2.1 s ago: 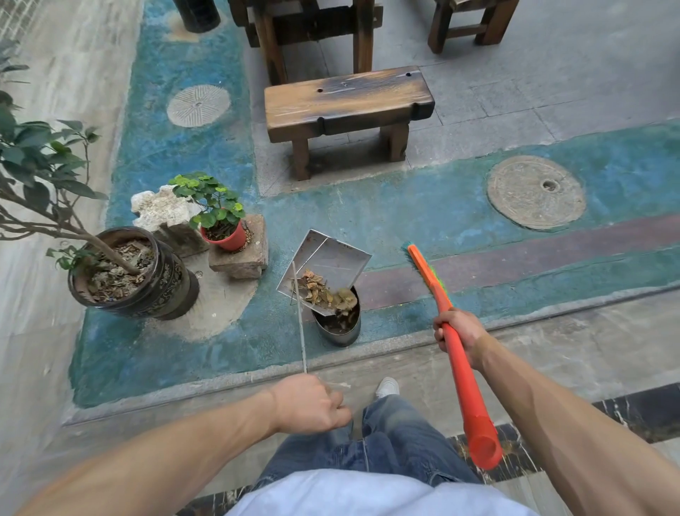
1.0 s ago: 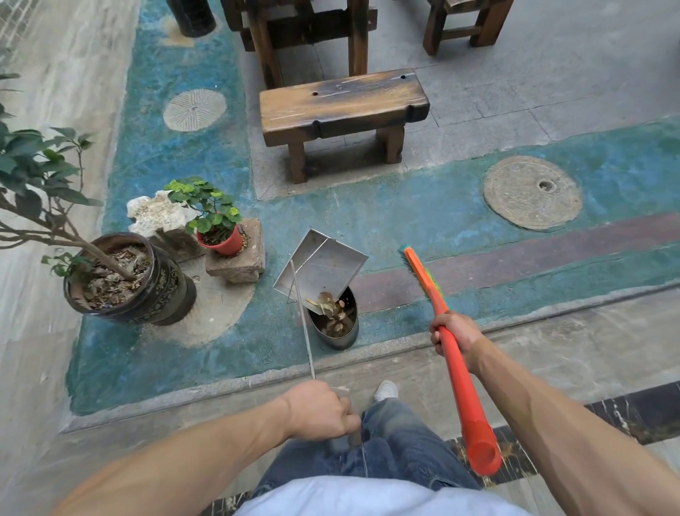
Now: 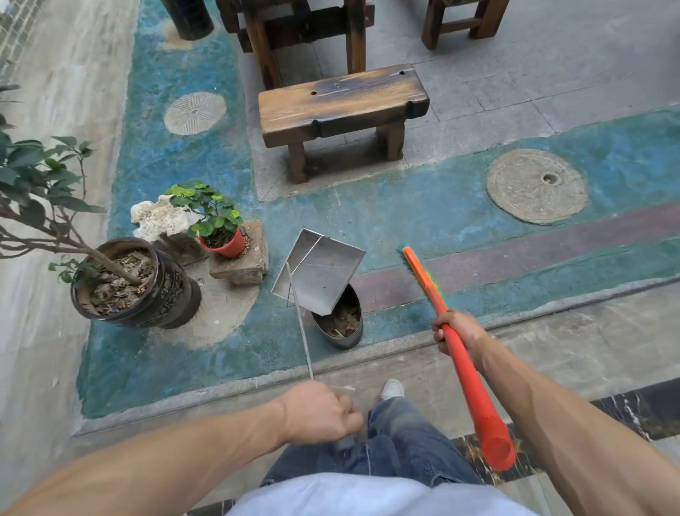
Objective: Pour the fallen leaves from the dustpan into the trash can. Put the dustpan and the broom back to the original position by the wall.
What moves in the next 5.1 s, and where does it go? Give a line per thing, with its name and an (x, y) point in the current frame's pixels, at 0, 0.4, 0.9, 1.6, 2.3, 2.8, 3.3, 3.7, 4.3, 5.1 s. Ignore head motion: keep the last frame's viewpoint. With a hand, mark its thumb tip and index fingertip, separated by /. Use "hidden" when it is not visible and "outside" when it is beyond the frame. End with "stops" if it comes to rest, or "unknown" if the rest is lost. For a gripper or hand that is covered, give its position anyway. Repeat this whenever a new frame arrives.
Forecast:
metal long-handled dustpan: (318, 271) (306, 277) (301, 270) (288, 262) (332, 289) (521, 325) outside outside outside outside
red-orange broom with green bristles: (455, 343) (450, 339) (445, 328) (445, 330) (489, 322) outside outside outside outside hidden
left hand: (332, 412)/(341, 408) (317, 409)/(323, 415) (328, 390)/(336, 394) (314, 360)/(321, 356) (332, 163)/(336, 179) (657, 200)/(645, 224) outside outside outside unknown
right hand: (434, 328)/(440, 319) (431, 329)/(433, 322) (427, 320)/(430, 313) (423, 316)/(425, 310) (468, 307)/(466, 304) outside outside outside outside unknown

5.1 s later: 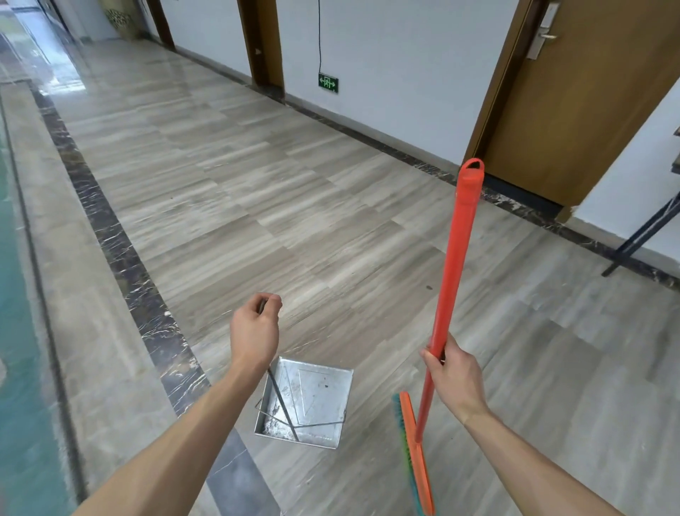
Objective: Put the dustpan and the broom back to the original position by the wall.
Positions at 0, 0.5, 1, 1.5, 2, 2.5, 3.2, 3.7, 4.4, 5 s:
metal long-handled dustpan: (305, 401) (308, 270) (306, 191) (329, 147) (327, 108) (326, 89) (337, 72) (341, 67) (364, 74) (370, 84)
red-orange broom with green bristles: (441, 325) (393, 223) (381, 155) (387, 115) (378, 92) (369, 78) (372, 60) (378, 56) (392, 61) (393, 74)
left hand: (277, 296)/(285, 304) (293, 195)/(297, 200) (304, 137)/(308, 139) (318, 98)/(322, 100) (323, 76)/(327, 76) (327, 62)/(329, 62) (338, 54)/(340, 48) (353, 49)/(352, 50) (365, 61)/(365, 62) (372, 73)/(371, 76)
right hand: (423, 349)/(429, 350) (381, 231)/(385, 233) (369, 167)/(372, 167) (377, 121)/(381, 123) (369, 99)/(372, 101) (363, 83)/(365, 84) (367, 66)/(367, 65) (372, 60)/(373, 61) (387, 64)/(386, 64) (388, 78)/(387, 74)

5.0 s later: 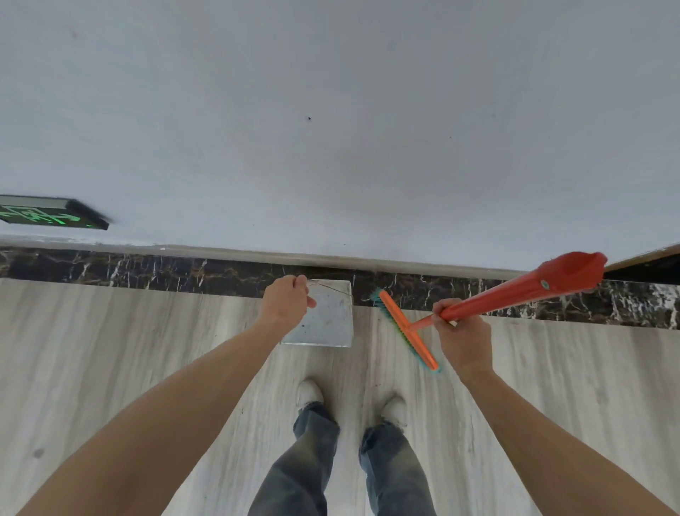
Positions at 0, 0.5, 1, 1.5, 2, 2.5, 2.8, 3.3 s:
metal long-handled dustpan: (320, 314) (320, 286) (322, 280) (319, 281) (296, 282) stops
red-orange broom with green bristles: (467, 307) (455, 316) (453, 325) (444, 326) (361, 274) (311, 222) (298, 195) (310, 191)
left hand: (298, 276)/(307, 294) (293, 253)/(300, 269) (305, 224)/(310, 238) (300, 222)/(300, 235) (353, 300)/(363, 274) (307, 226)/(306, 215) (297, 199)/(295, 190) (305, 194)/(303, 191)
right hand: (436, 316)/(429, 310) (417, 316)/(417, 313) (420, 321)/(418, 319) (411, 325)/(410, 321) (352, 302)/(349, 306) (306, 258)/(305, 256) (296, 229)/(298, 232) (308, 218)/(308, 227)

